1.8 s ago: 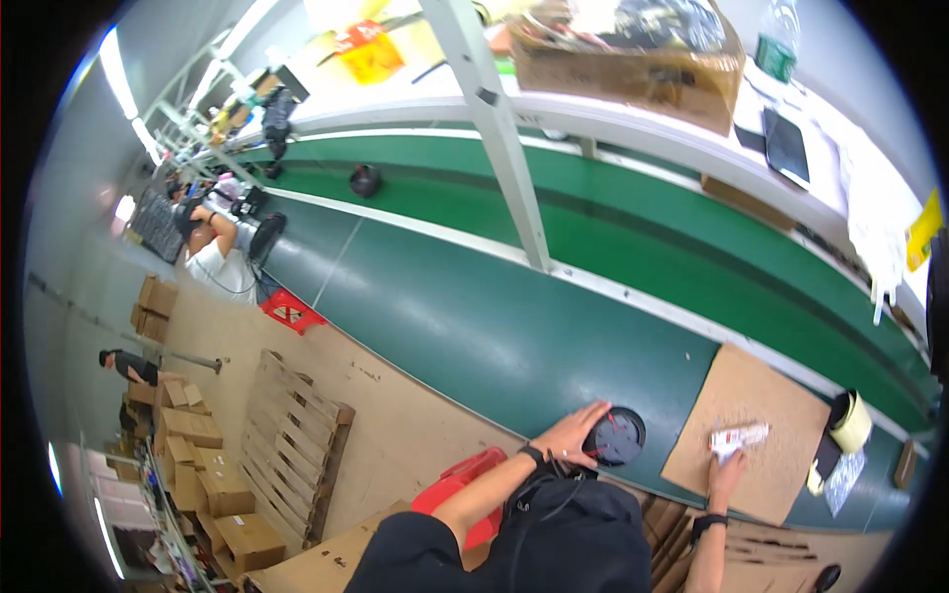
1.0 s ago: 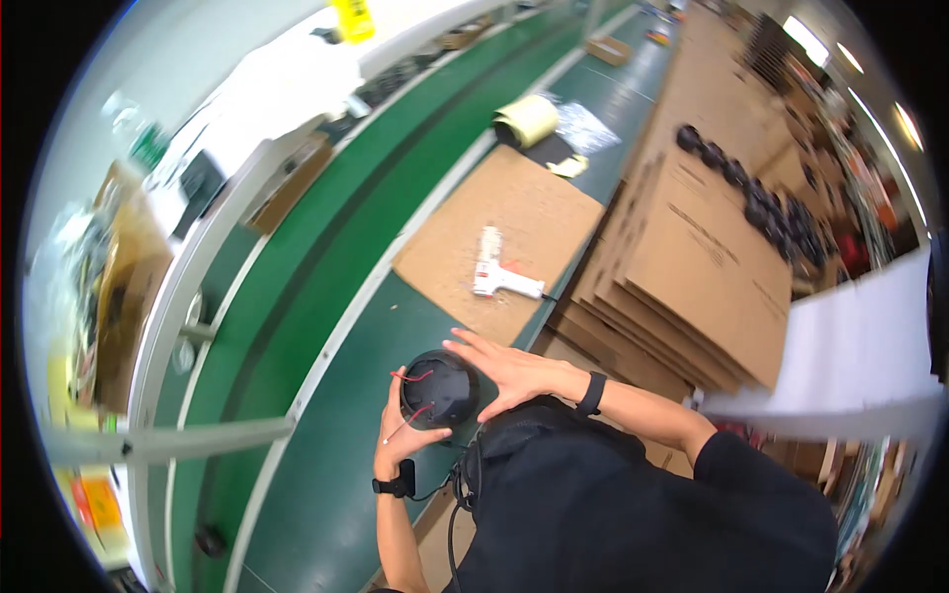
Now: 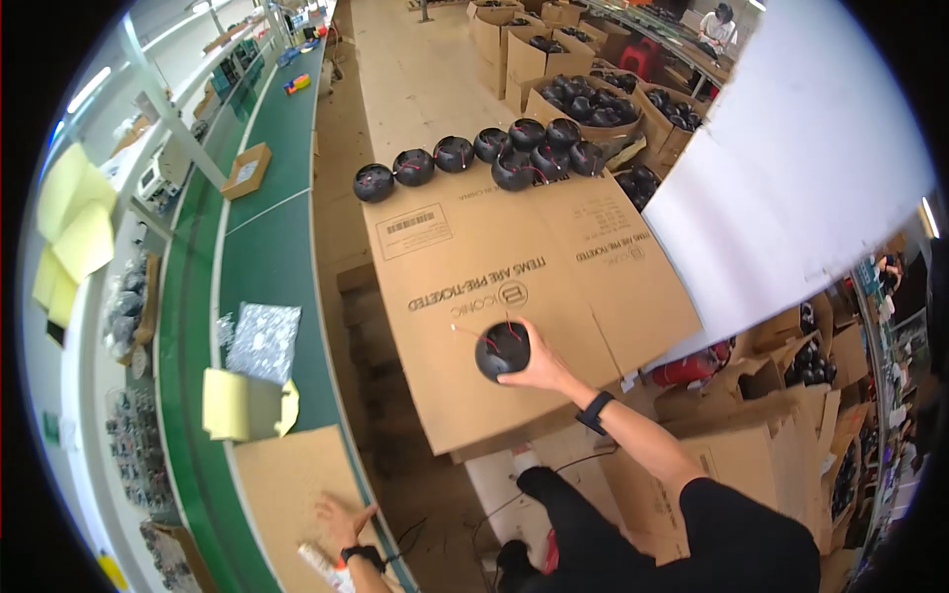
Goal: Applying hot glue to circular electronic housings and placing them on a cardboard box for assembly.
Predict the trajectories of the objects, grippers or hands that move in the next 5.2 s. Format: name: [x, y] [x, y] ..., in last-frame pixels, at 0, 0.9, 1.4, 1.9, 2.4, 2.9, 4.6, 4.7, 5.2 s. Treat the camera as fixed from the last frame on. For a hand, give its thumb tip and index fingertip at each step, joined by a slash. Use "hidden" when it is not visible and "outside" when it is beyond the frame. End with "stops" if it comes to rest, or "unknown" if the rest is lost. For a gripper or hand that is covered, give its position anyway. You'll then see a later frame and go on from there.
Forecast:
round black housing with red wires: [504, 351] [480, 214] [472, 179] stops
left hand: [375, 512]/[317, 495] [380, 538]/[323, 509] [388, 539]/[323, 514] [401, 509]/[333, 491] [398, 500]/[344, 498] [412, 584]/[405, 582] outside outside outside
right hand: [501, 381]/[520, 317] [477, 242]/[504, 229] [474, 198]/[476, 199] [501, 365]/[481, 347] [551, 417]/[541, 408] [586, 470]/[585, 468] [360, 513]/[383, 511] [356, 515]/[387, 514] [354, 521]/[391, 524]

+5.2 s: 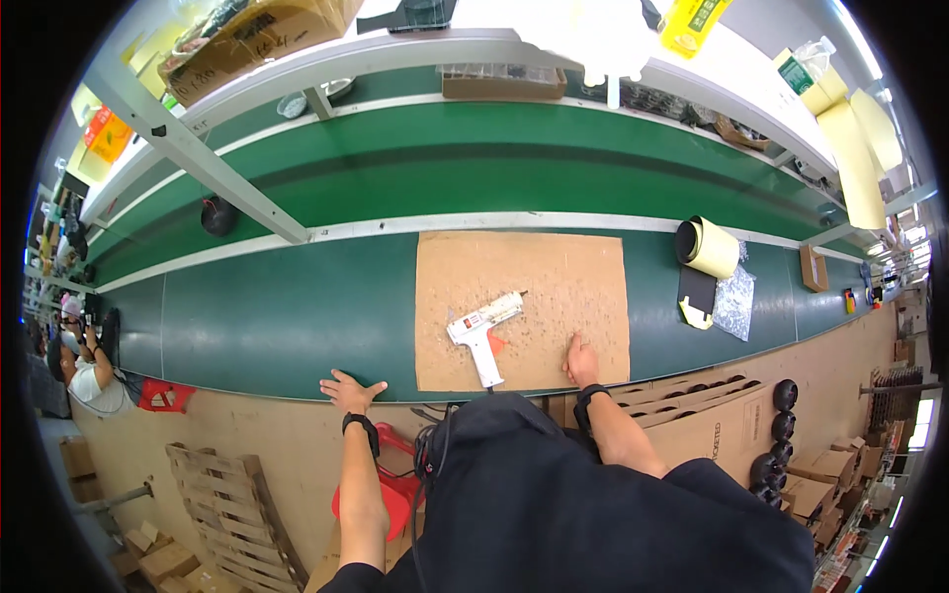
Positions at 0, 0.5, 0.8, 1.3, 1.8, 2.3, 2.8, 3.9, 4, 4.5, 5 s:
round black housing with red wires: [218, 216] [218, 216] [218, 216] [218, 216] [234, 209] [247, 236] [284, 301] [308, 336] [314, 339] stops
white hot glue gun: [482, 325] [482, 325] [482, 325] [482, 325] [514, 331] [517, 338] [523, 332] [400, 355] [390, 365] [381, 379] [381, 375]
left hand: [385, 388]/[328, 371] [386, 389]/[328, 372] [388, 384]/[330, 367] [312, 363]/[313, 347] [251, 236]/[242, 218] [265, 251]/[258, 246] [330, 324]/[333, 319] [347, 311]/[346, 310] stops
right hand: [578, 331]/[567, 366] [579, 332]/[570, 368] [580, 332]/[569, 365] [502, 366]/[510, 339] [503, 373]/[536, 346] [500, 383]/[538, 353] [504, 363]/[529, 345] [394, 391]/[384, 373] [386, 391]/[384, 379] [386, 395]/[393, 380] [383, 394]/[392, 378]

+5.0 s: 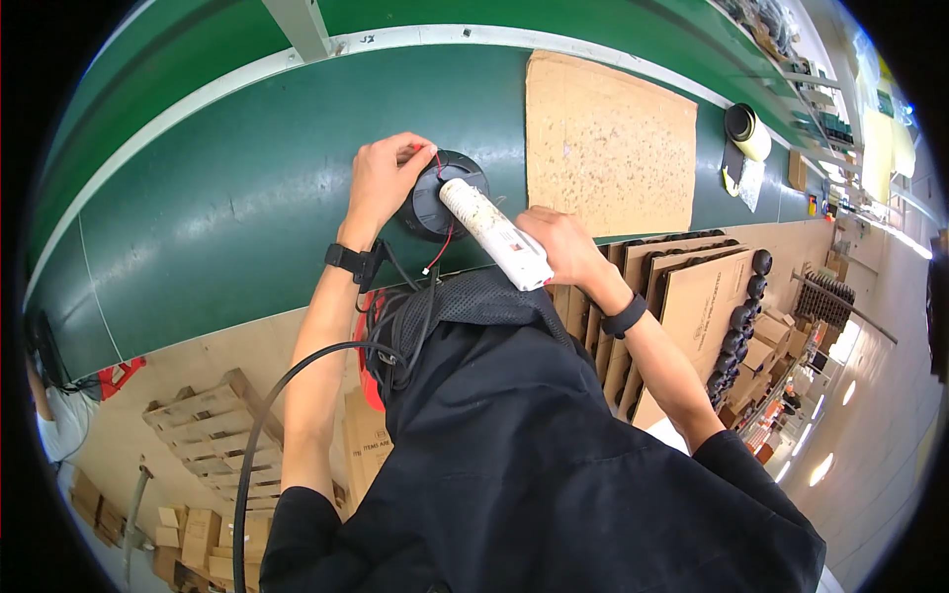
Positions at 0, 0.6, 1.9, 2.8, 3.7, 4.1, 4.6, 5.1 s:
round black housing with red wires: [443, 196] [443, 195] [443, 173] stops
white hot glue gun: [497, 234] [495, 235] [512, 227] [507, 235] [506, 236] [516, 221] [575, 174] [593, 147]
left hand: [431, 148]/[428, 148] [424, 151]/[422, 150] [403, 192]/[401, 184] [442, 144]/[437, 146] [397, 225]/[399, 226] [394, 209]/[395, 210] [315, 192]/[310, 172] [308, 185]/[308, 171]
right hand: [515, 261]/[526, 238] [511, 264]/[521, 237] [531, 259]/[536, 236] [531, 263]/[537, 237] [528, 267]/[540, 242] [538, 256]/[543, 240] [577, 203]/[579, 192] [540, 190]/[559, 148]

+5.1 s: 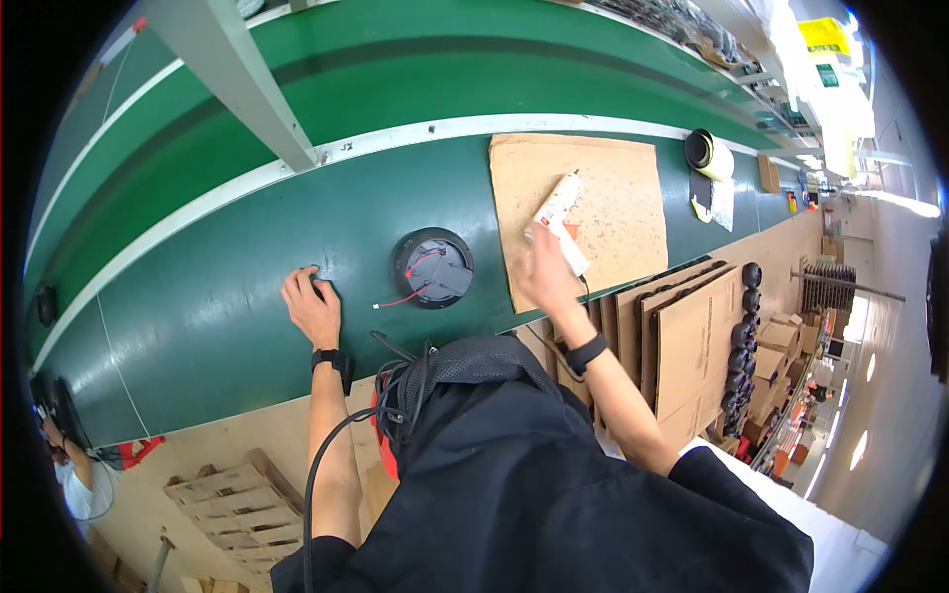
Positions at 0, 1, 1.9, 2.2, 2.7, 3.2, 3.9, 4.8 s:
round black housing with red wires: [433, 268] [432, 263] [478, 291] [611, 309] [687, 337] [737, 315] [745, 313] [745, 313]
left hand: [315, 281]/[313, 269] [314, 276]/[311, 263] [444, 326]/[457, 237] [566, 338]/[605, 264] [666, 348]/[679, 305] [717, 314]/[734, 288] [703, 307]/[711, 298] [506, 370]/[497, 364]
right hand: [519, 265]/[530, 223] [442, 317]/[442, 229] [490, 335]/[489, 249] [597, 348]/[620, 271] [681, 377]/[684, 381] [662, 395]/[668, 404] unknown

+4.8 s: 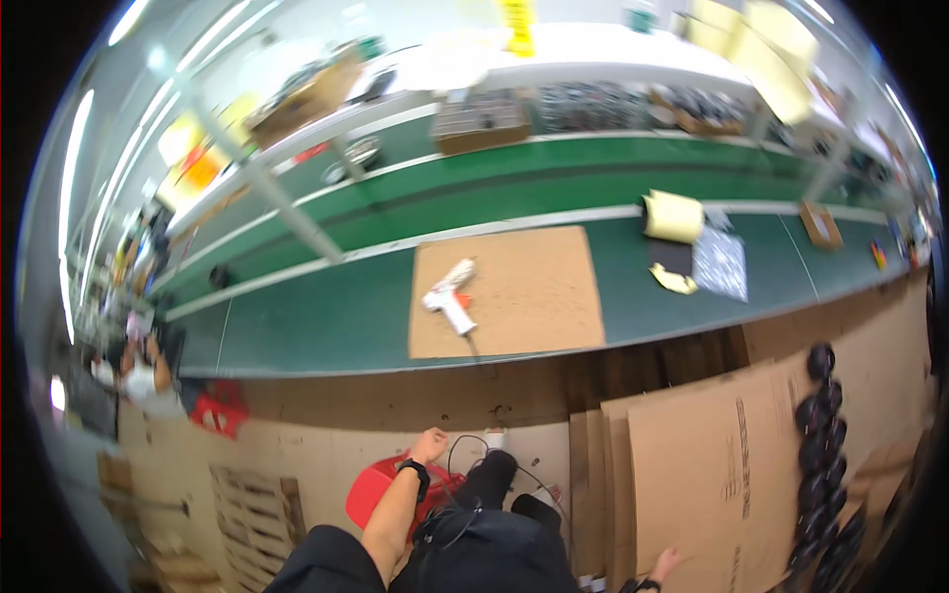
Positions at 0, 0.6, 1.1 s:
left hand: [446, 439]/[446, 436] [399, 468]/[396, 465] [369, 377]/[335, 361]
right hand: [672, 546]/[674, 544] [554, 436]/[550, 437] [514, 361]/[510, 359]

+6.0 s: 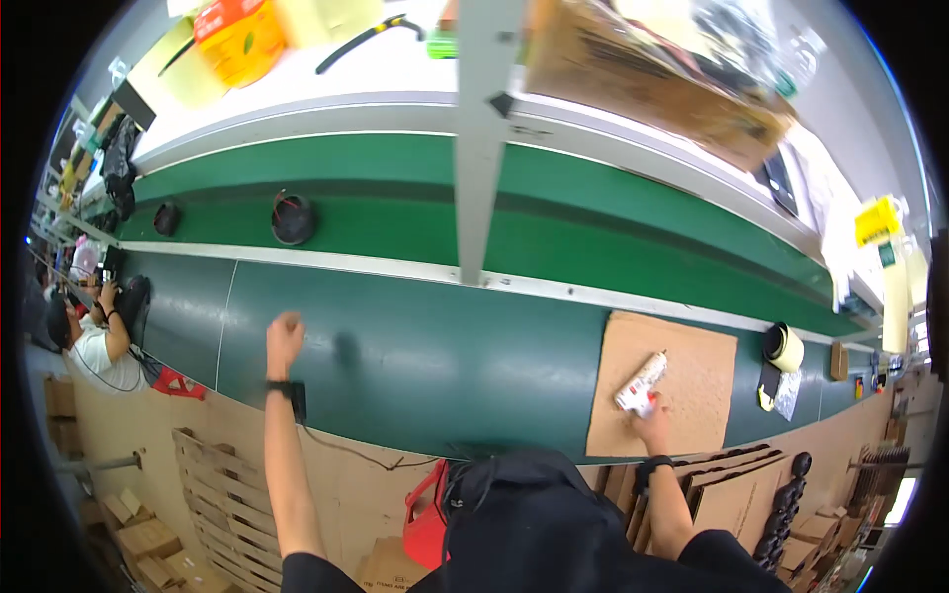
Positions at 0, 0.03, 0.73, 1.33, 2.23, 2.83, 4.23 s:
round black housing with red wires: [292, 219] [292, 219] [302, 233] [452, 374] [475, 395] stops
white hot glue gun: [641, 385] [642, 386] [645, 419] [619, 435] [510, 435] [507, 436] [516, 435]
left hand: [302, 324]/[299, 315] [298, 309]/[295, 299] [293, 256]/[297, 247] [426, 357]/[423, 332] [486, 368]/[483, 365] [482, 367]/[477, 367] [459, 386]/[460, 383]
right hand: [633, 414]/[651, 394] [636, 415]/[652, 395] [628, 436]/[629, 428] [599, 449]/[604, 444] [514, 456]/[527, 440] stops

